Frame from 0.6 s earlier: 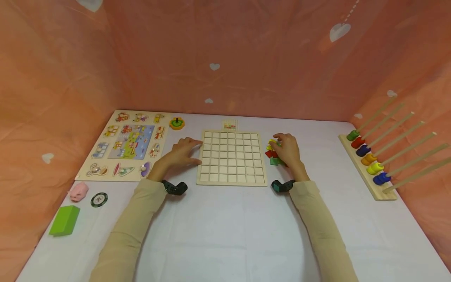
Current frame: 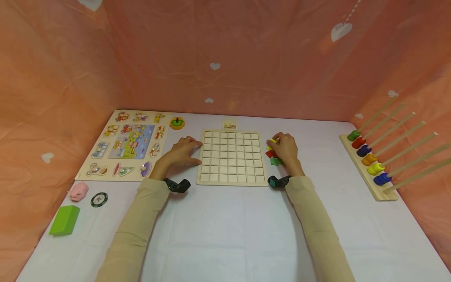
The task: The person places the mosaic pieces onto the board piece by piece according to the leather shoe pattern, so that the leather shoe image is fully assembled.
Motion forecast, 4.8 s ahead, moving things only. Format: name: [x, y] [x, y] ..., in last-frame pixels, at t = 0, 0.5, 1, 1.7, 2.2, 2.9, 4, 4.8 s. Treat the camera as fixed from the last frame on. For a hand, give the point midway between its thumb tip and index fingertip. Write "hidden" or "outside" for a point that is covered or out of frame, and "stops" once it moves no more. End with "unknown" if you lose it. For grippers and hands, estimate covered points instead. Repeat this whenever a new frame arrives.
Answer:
yellow angled mosaic tile: [273, 141] [273, 141] [267, 140] [226, 151] [217, 154] stops
right hand: [268, 141] [270, 140] [262, 141] [222, 153] [212, 154] [212, 153] [213, 150] [255, 143]

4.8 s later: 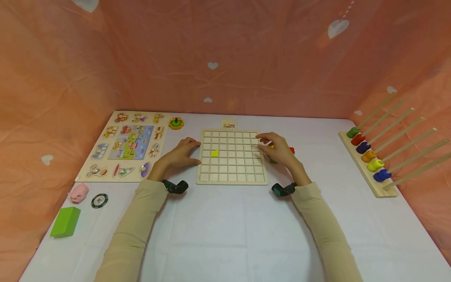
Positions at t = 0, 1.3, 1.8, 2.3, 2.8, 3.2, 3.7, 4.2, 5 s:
yellow angled mosaic tile: hidden [271, 147] [271, 146] [266, 142] [246, 143] [239, 152] [232, 153] stops
right hand: [255, 142] [269, 146] [268, 146] [261, 142] [243, 144] [237, 149] [229, 151] [228, 151] [255, 145]

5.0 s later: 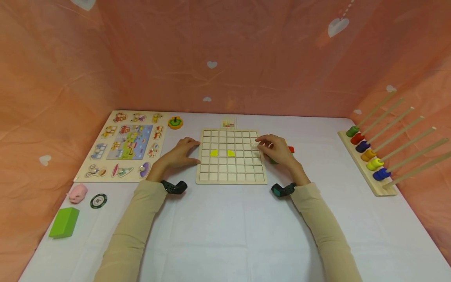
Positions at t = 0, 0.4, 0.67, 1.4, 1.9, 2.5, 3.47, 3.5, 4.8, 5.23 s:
orange square mosaic tile: hidden hidden hidden [282, 149] [275, 145] [230, 151] [214, 162] stops
right hand: [255, 144] [272, 143] [277, 147] [280, 151] [271, 147] [228, 151] [211, 163] [211, 163] [233, 149] [259, 142]

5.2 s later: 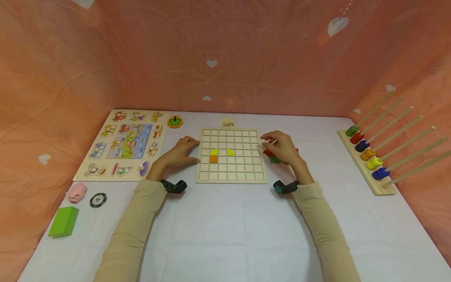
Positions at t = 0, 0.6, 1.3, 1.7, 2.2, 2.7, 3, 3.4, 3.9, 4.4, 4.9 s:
yellow square mosaic tile: hidden hidden [281, 140] [282, 140] [284, 140] [262, 138] [241, 146] [230, 155] [223, 161] stops
right hand: [259, 141] [272, 141] [280, 139] [280, 139] [281, 139] [258, 139] [237, 147] [227, 156] [221, 162] stops

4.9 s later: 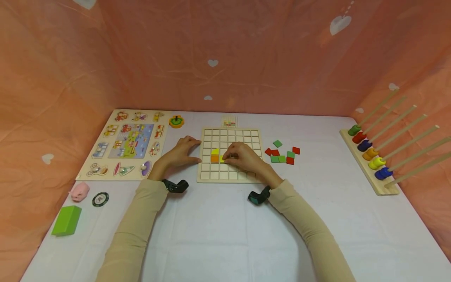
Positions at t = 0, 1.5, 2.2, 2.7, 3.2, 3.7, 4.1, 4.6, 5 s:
green square mosaic tile: [283, 159] [283, 159] [283, 159] [282, 159] [281, 158] [280, 158] [276, 155] [244, 159] [222, 165]
right hand: [221, 161] [264, 145] [275, 145] [274, 152] [274, 159] [276, 157] [270, 157] [239, 162] [217, 168]

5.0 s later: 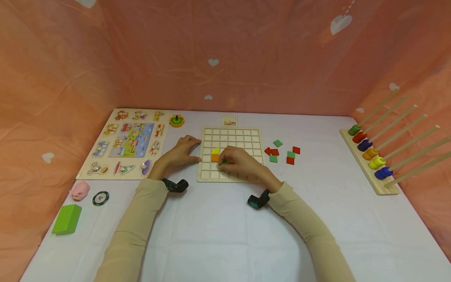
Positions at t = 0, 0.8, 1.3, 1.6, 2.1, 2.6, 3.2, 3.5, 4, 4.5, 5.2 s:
red square mosaic tile: [275, 152] [275, 152] [275, 152] [275, 152] [275, 151] [274, 151] [275, 148] [264, 146] [234, 159] [224, 167] [224, 166]
right hand: [217, 167] [211, 169] [220, 159] [239, 150] [263, 145] [273, 149] [273, 149] [261, 147] [233, 160] [222, 170] [227, 162]

